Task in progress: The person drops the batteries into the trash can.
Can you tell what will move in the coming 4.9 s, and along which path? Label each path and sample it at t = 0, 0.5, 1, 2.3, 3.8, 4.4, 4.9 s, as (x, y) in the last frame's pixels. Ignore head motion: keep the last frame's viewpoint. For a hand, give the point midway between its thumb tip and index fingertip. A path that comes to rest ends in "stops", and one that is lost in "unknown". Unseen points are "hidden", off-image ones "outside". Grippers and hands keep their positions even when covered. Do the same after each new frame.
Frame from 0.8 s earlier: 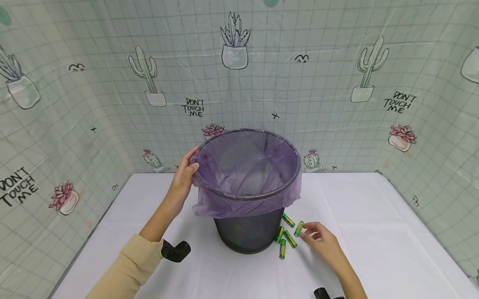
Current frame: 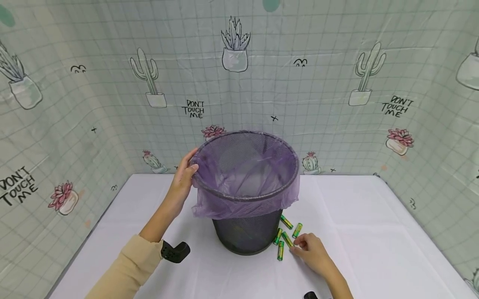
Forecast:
green and gold battery: (287, 240) (289, 240) (290, 241) (304, 171) hidden hidden hidden
right hand: (293, 244) (295, 246) (298, 243) (315, 179) (293, 158) (303, 188) (303, 209)

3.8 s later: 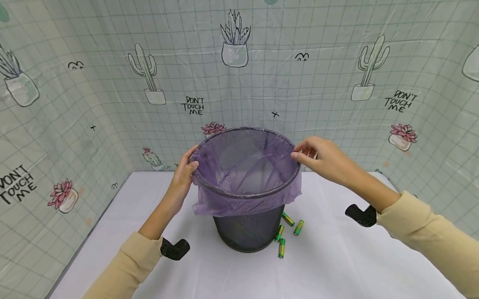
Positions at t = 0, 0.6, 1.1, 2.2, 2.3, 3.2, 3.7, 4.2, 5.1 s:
green and gold battery: (299, 228) (299, 228) (299, 228) (300, 233) (302, 235) (298, 214) (304, 196) (297, 171) hidden
right hand: (295, 155) (305, 186) (304, 206) (304, 225) (304, 226) (304, 208) (312, 190) (306, 164) (266, 183)

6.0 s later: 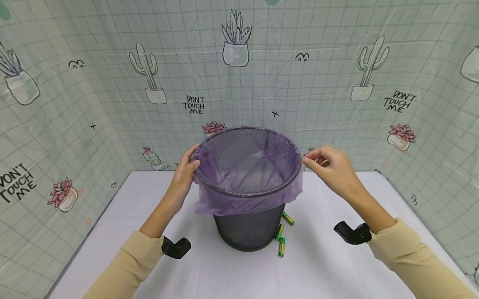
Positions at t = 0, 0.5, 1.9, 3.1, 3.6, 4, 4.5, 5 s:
green and gold battery: (288, 218) (288, 218) (288, 218) hidden (308, 158) (305, 137) (285, 133) hidden
right hand: (305, 162) (301, 196) (295, 224) (306, 187) (314, 161) (315, 139) (295, 133) (287, 131)

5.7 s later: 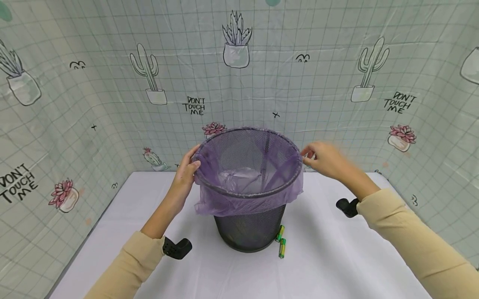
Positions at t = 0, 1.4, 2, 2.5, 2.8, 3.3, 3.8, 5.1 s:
green and gold battery: (282, 248) (282, 248) (282, 248) (282, 247) (283, 249) (285, 244) (313, 228) hidden
right hand: (303, 157) (289, 230) (284, 247) (284, 251) (284, 257) (291, 253) (317, 229) (310, 158)

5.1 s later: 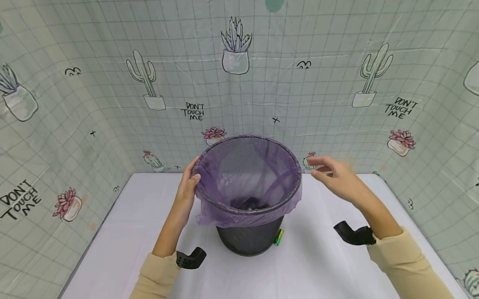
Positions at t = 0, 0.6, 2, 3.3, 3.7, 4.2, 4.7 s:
green and gold battery: (279, 238) (279, 238) (287, 252) (320, 187) (314, 168) (291, 172) (289, 173)
right hand: (308, 168) (284, 235) (284, 243) (323, 184) (319, 165) (295, 167) (291, 169)

